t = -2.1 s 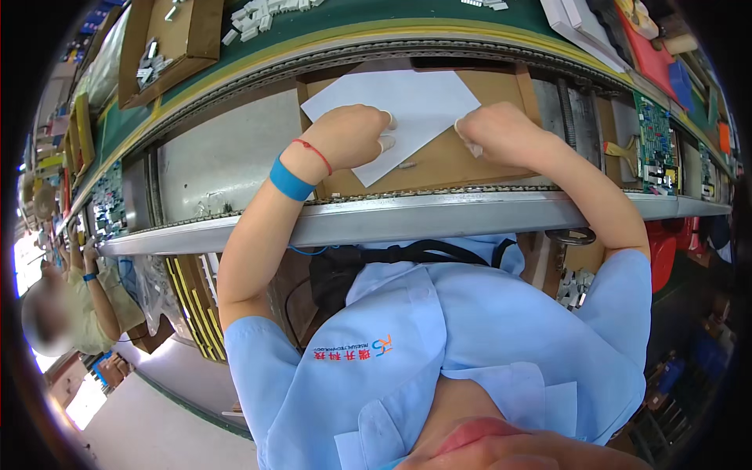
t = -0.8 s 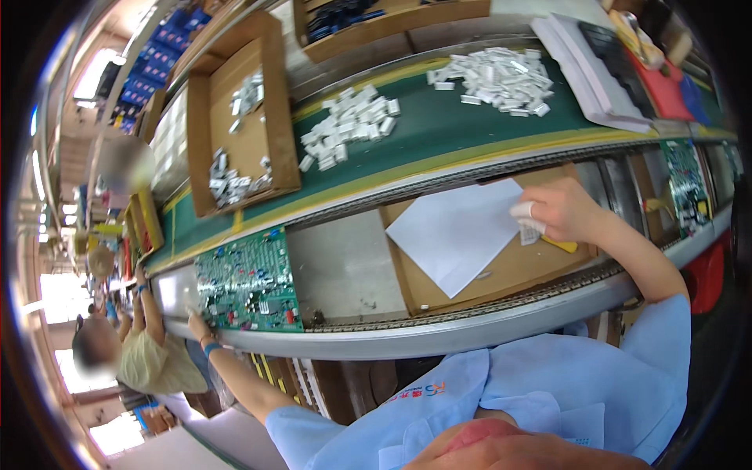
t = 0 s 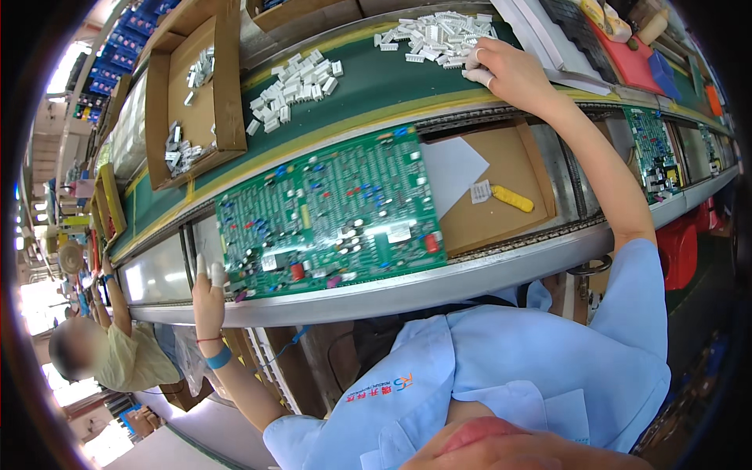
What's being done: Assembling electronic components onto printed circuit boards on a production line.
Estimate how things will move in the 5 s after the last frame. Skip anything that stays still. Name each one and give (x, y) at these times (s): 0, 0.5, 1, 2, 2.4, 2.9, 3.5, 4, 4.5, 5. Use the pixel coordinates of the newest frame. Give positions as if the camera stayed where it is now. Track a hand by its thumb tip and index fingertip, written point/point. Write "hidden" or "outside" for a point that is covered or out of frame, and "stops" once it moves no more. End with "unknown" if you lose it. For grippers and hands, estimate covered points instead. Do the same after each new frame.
green circuit board: (370, 206) (442, 193) stops
green circuit board: (261, 235) (308, 226) stops
white plastic connector: hidden (471, 70) (440, 99) (398, 134) (404, 133) stops
white plastic connector: hidden hidden hidden (342, 208) (381, 242) (389, 248) stops
white plastic connector: hidden hidden hidden hidden hidden hidden hidden hidden (239, 266) (258, 277)
left hand: (216, 265)/(201, 255) (337, 119)/(334, 115) (416, 56)/(404, 56) (335, 219)/(339, 198) (381, 249)/(371, 257) (384, 250)/(372, 265) (376, 124)/(359, 125) (418, 71)/(400, 71) (241, 265)/(239, 268) (259, 270)/(255, 278)
right hand: (475, 73)/(478, 67) (478, 69)/(477, 62) (451, 102)/(451, 95) (406, 131)/(408, 129) (457, 70)/(434, 42) (462, 67)/(465, 63) (464, 56)/(457, 48) (464, 60)/(446, 49) (479, 59)/(469, 52) (484, 61)/(480, 54)

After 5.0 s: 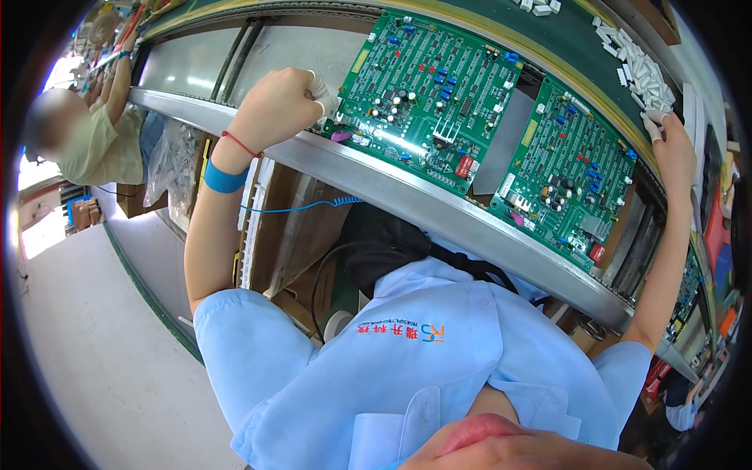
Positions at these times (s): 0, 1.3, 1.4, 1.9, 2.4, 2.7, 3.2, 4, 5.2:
white plastic connector: (650, 117) (421, 22) (421, 22) (421, 22) (421, 22) (421, 22) (421, 22) (421, 22) hidden
flattened white carton: (693, 129) (693, 129) (693, 129) (693, 129) (693, 129) (693, 129) (693, 129) (666, 129) (698, 162)
foam sheet with black relays: (712, 179) (712, 179) (712, 179) (712, 179) (717, 180) (713, 192) (711, 193) (700, 155) (707, 184)
small metal heat sink: hidden hidden hidden hidden hidden hidden outside outside (684, 152)
left hand: (328, 101)/(312, 107) outside outside outside outside outside outside outside (681, 153)/(680, 148)
right hand: (652, 120)/(651, 112) (464, 7)/(470, 3) (536, 13)/(539, 7) (701, 183)/(708, 176) (697, 194)/(708, 177) (705, 215)/(713, 203) (695, 218)/(709, 216) (681, 159)/(702, 155) (700, 184)/(698, 171)

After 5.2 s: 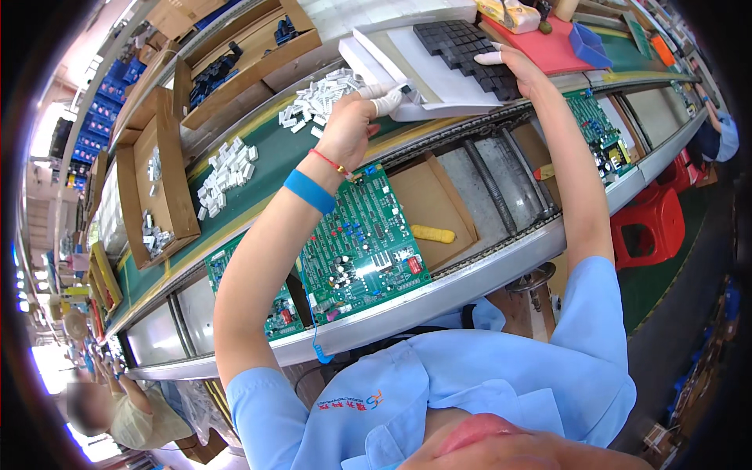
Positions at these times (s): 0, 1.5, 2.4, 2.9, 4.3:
flattened white carton: (405, 82) (45, 286) outside outside hidden
foam sheet with black relays: (464, 56) (451, 67) hidden hidden (439, 90)
small metal heat sink: (403, 90) hidden hidden hidden (195, 307)
right hand: (477, 59)/(471, 51) (497, 101)/(481, 52) unknown

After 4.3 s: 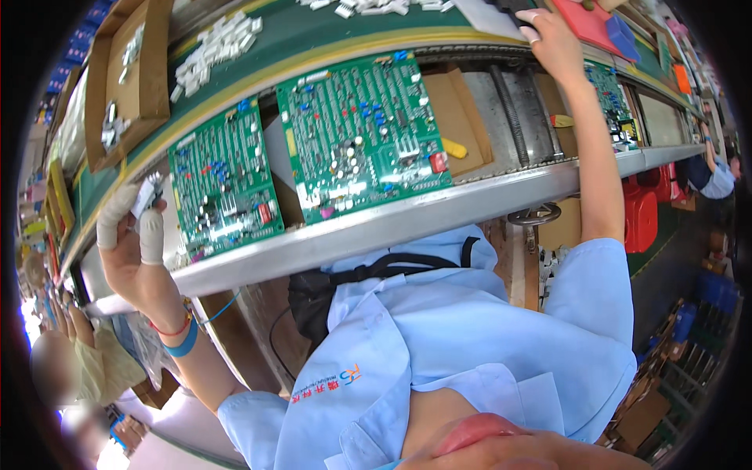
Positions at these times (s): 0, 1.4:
small metal heat sink: (147, 194) (275, 174)
black cube relay: (525, 23) (333, 174)
left hand: (145, 212)/(127, 188) (261, 185)/(256, 169)
right hand: (527, 24)/(523, 11) (347, 170)/(333, 163)

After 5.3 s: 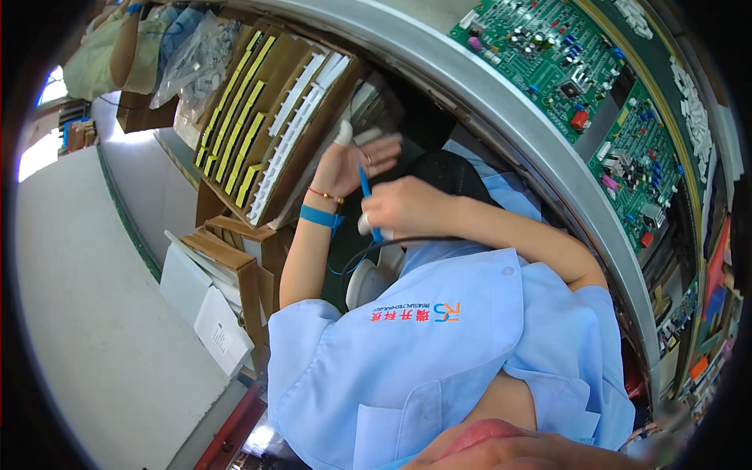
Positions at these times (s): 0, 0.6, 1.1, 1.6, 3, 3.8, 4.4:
left hand: (347, 122)/(386, 132) (377, 121)/(382, 109) (406, 136)/(410, 133) (400, 122)/(406, 113) (362, 70)/(362, 57) outside unknown
right hand: (388, 227)/(373, 227) (509, 156)/(494, 74) (658, 186)/(628, 93) (646, 401)/(647, 395) (669, 419)/(660, 411) (704, 237)/(710, 228) (702, 238)/(710, 228)

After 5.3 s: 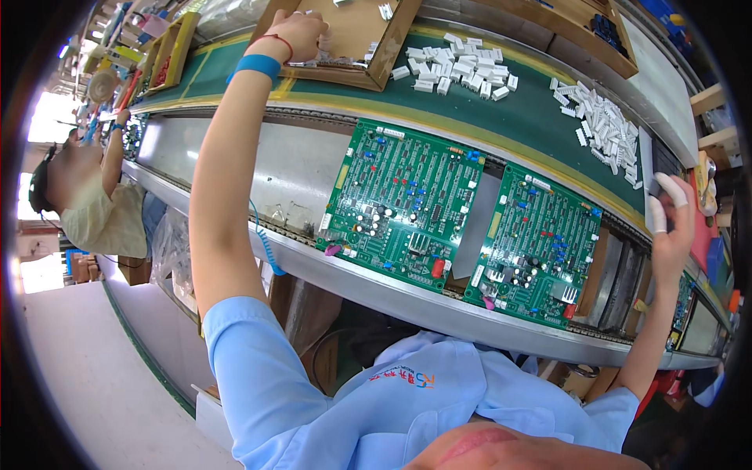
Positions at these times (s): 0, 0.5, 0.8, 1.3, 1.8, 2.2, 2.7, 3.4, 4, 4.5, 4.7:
small metal heat sink: hidden hidden hidden hidden (300, 161) (327, 212) (332, 219) stops
black cube relay: (656, 188) (397, 207) (349, 211) (350, 215) stops
left hand: (300, 46)/(315, 37) (308, 53)/(299, 46) (263, 90)/(266, 84) (251, 136)/(251, 118) (295, 159)/(295, 144) (314, 206)/(326, 199) (312, 214)/(330, 207) (393, 91)/(409, 87) (410, 84)/(418, 81) (404, 87)/(411, 85) (412, 86)/(418, 85)
right hand: (655, 200)/(661, 177) (423, 214)/(396, 194) (362, 216)/(354, 202) (358, 218)/(351, 206) (364, 220)/(369, 210) (447, 183)/(437, 158) (506, 173)/(499, 148) (611, 158)/(605, 135) (603, 27)/(598, 22) (562, 16)/(556, 11) outside

